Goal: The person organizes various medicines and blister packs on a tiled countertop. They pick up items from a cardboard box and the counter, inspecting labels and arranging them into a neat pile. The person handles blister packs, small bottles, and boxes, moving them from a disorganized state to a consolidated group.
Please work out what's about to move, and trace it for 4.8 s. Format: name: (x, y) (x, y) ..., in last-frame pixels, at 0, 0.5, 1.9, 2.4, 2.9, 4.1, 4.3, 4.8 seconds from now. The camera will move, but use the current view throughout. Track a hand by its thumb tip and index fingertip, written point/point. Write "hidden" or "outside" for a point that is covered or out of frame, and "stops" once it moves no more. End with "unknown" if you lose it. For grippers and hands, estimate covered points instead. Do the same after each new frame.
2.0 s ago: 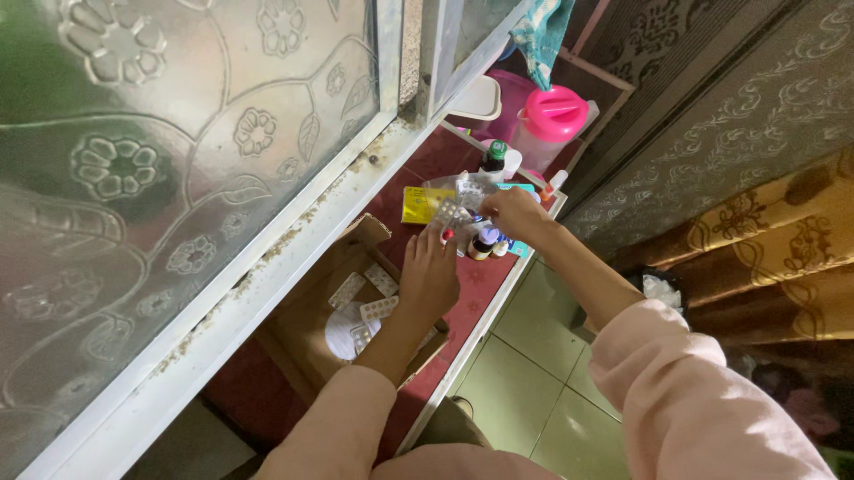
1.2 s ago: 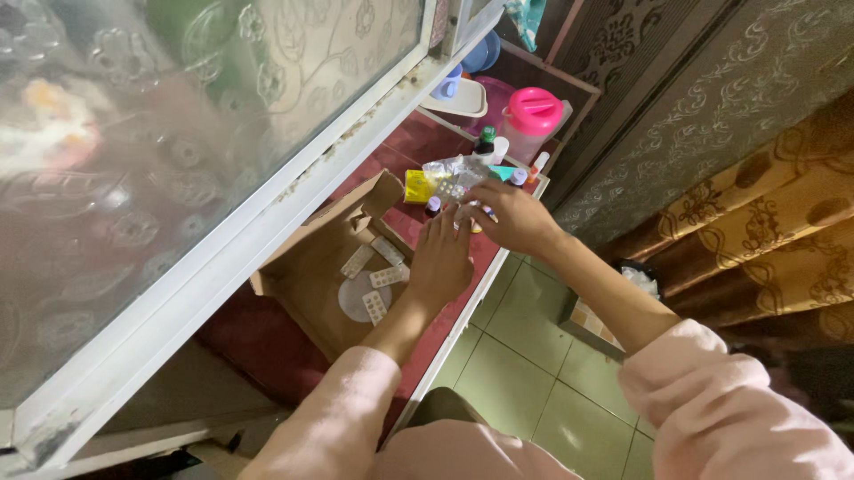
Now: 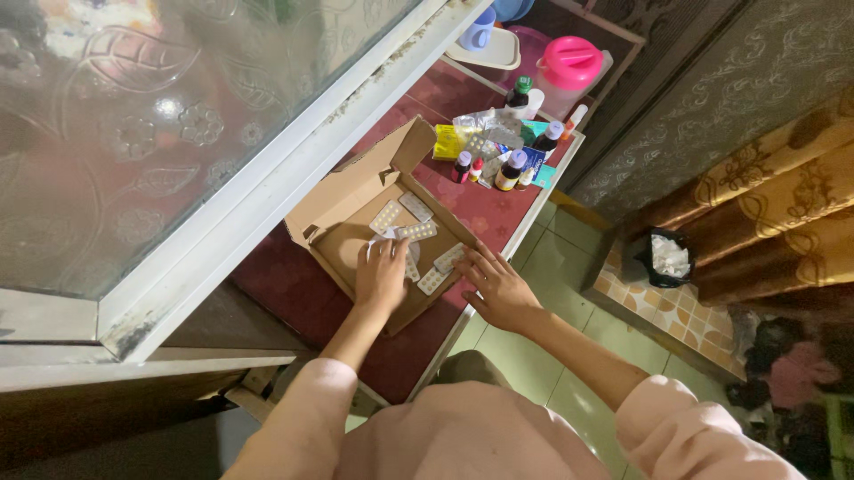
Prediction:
pill blister strip: (410, 264) (407, 255) (557, 196) (555, 112) (516, 131) (501, 130) (507, 135) (507, 135)
left hand: (400, 279)/(404, 239) (405, 260)/(406, 247) (499, 216)/(506, 202) (518, 176)/(522, 144) (512, 178)/(513, 143) (518, 176)/(520, 134) (509, 191)/(509, 153) (399, 246)/(382, 215)
right hand: (466, 296)/(456, 260) (464, 299)/(455, 264) (578, 197)/(575, 184) (577, 110)/(580, 97) (542, 123)/(537, 115) (532, 128)/(527, 118) (517, 160)/(511, 146) (464, 282)/(456, 252)

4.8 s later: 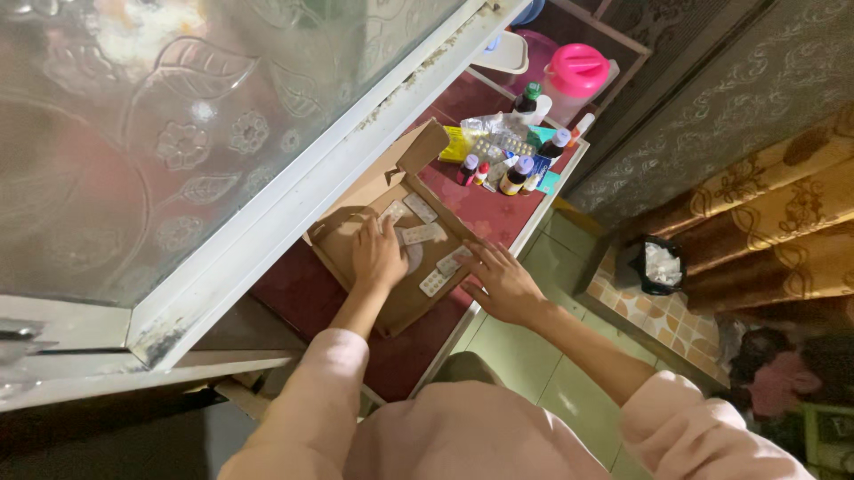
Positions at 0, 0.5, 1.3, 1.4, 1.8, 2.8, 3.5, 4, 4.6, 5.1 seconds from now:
pill blister strip: (392, 213) (396, 216) (403, 208) (424, 215) (484, 234) (543, 170) (538, 185) stops
left hand: (401, 247)/(385, 216) (397, 242)/(389, 213) (391, 230)/(389, 194) (410, 236)/(409, 200) (457, 246)/(474, 214) (513, 229)/(520, 207) (506, 227)/(514, 211) (486, 228)/(490, 206) (411, 249)/(409, 235) (417, 244)/(418, 231)
right hand: (465, 287)/(458, 257) (462, 296)/(455, 269) (459, 288)/(453, 262) (463, 275)/(458, 243) (493, 243)/(493, 224) (555, 179)/(555, 174) (557, 196)/(557, 186) (507, 204)/(504, 187) (451, 287)/(449, 262) (459, 284)/(456, 260)

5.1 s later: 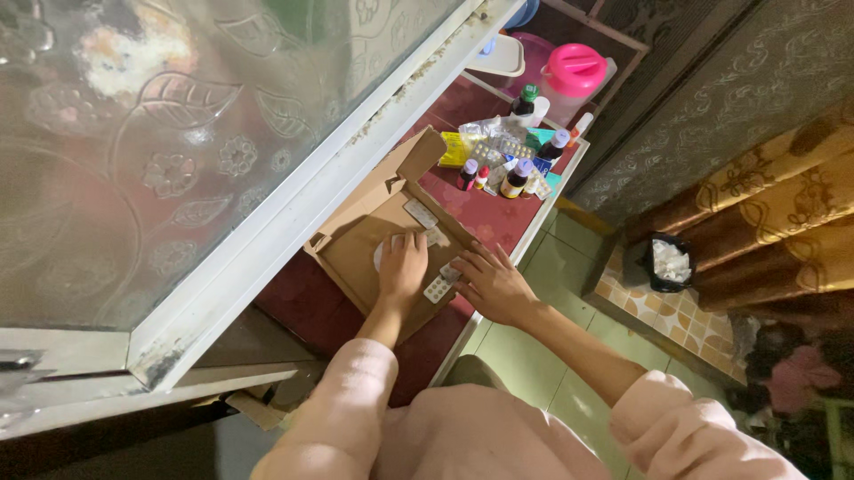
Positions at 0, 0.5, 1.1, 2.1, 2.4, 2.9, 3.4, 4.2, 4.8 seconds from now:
blister strip of yellowish pills: (426, 239) (426, 238) (462, 227) (506, 157) (471, 147) (476, 154) (479, 157) (485, 161) (485, 161)
silver-white blister strip: (420, 213) (420, 213) (420, 213) (420, 213) (420, 213) (420, 213) (420, 213) (422, 227) (478, 228)
left hand: (416, 249)/(416, 236) (417, 243)/(417, 229) (449, 242)/(456, 213) (465, 206)/(469, 178) (462, 208)/(466, 183) (459, 224)/(461, 195) (419, 232)/(408, 207) (434, 248)/(420, 220) (482, 246)/(468, 207)
right hand: (458, 288)/(455, 264) (458, 287)/(454, 265) (468, 244)/(471, 210) (523, 162)/(516, 155) (487, 150)/(473, 144) (489, 171)/(473, 168) (493, 172)/(474, 157) (494, 274)/(476, 259) (495, 251)/(494, 232)

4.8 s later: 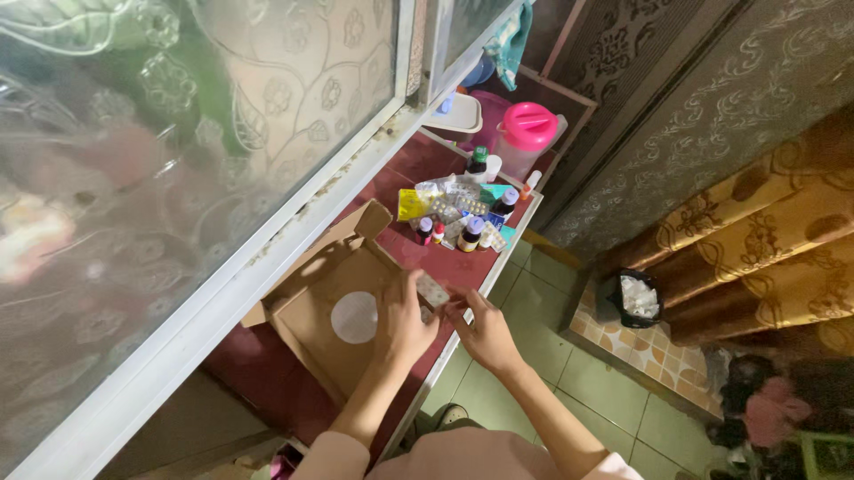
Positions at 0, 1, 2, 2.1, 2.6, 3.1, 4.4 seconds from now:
silver-white blister strip: (432, 291) (503, 311) (455, 187) (454, 187) (454, 173) (464, 188) (464, 188)
left hand: (440, 307)/(420, 270) (503, 328)/(499, 285) (459, 226)/(458, 220) (455, 224)/(454, 217) (444, 232)/(442, 232) (422, 304)/(415, 297) (416, 331)/(401, 312)
right hand: (452, 312)/(451, 291) (503, 318)/(505, 310) (471, 177)/(467, 177) (469, 178)/(466, 178) (466, 159)/(465, 155) (453, 271)/(451, 264) (463, 363)/(445, 338)

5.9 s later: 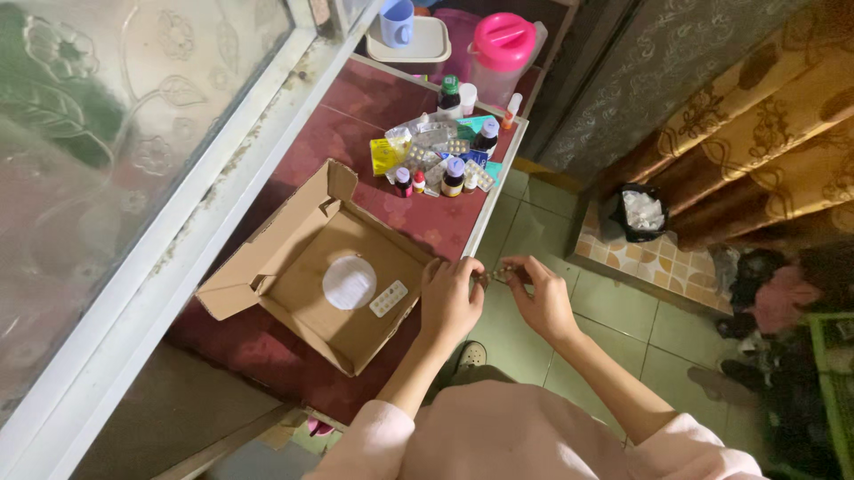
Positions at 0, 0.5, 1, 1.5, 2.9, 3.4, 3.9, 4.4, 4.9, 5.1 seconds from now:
white pill blister strip: (495, 276) (525, 271) (548, 207) (477, 110) (428, 141) stops
white pill blister strip: (388, 299) (388, 299) (388, 299) (388, 299) (388, 289) (391, 298) (393, 296) (436, 265) (497, 215) (501, 163)
left hand: (476, 283)/(478, 271) (501, 277)/(507, 264) (523, 214)/(528, 196) (488, 205)/(487, 172) (389, 301)/(377, 277) (387, 309)/(382, 293) (386, 304)/(382, 291) (417, 278)/(419, 259) (454, 249)/(453, 236) (455, 236)/(455, 207)
right hand: (509, 275)/(507, 260) (536, 273)/(537, 261) (572, 215)/(572, 207) (493, 137)/(483, 112) (422, 306)/(408, 288) (432, 319)/(420, 302) (434, 325)/(422, 307) (450, 271)/(444, 249) (517, 212)/(516, 203) (526, 162)/(523, 155)

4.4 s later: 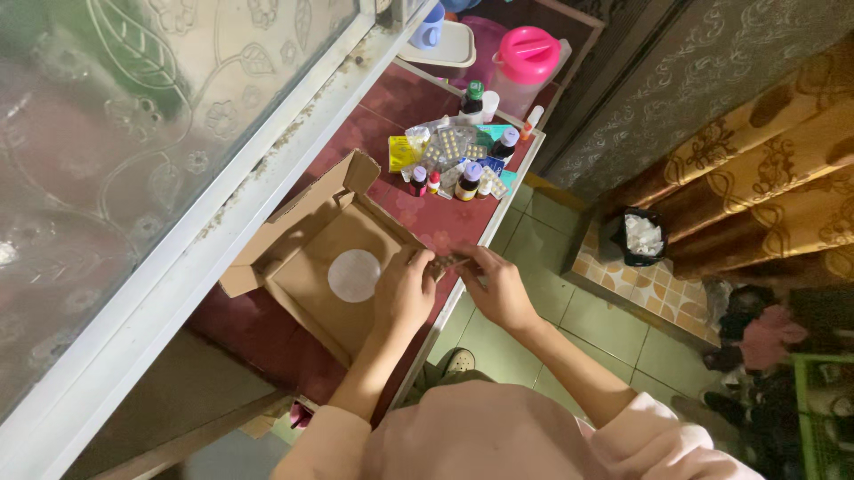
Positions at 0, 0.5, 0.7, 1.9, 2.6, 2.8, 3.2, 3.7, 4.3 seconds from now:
open cardboard box: (336, 267) (336, 267) (336, 267) (336, 267) (308, 278) (287, 297) (279, 308) (274, 307) (274, 301)
white pill blister strip: (447, 263) (511, 220) (521, 169) (462, 116) (462, 134) stops
left hand: (426, 275)/(430, 256) (465, 249)/(466, 236) (467, 236)/(470, 209) (460, 216)/(458, 182) (422, 272)/(406, 251) (399, 277)/(384, 262) (375, 276)/(369, 258) (382, 302)/(363, 265) (377, 299)/(362, 264)
right hand: (460, 271)/(456, 248) (531, 218)/(532, 210) (546, 170)/(544, 163) (478, 142)/(469, 123) (426, 282)/(413, 261) (407, 289)/(392, 263) (393, 298)/(377, 268) stops

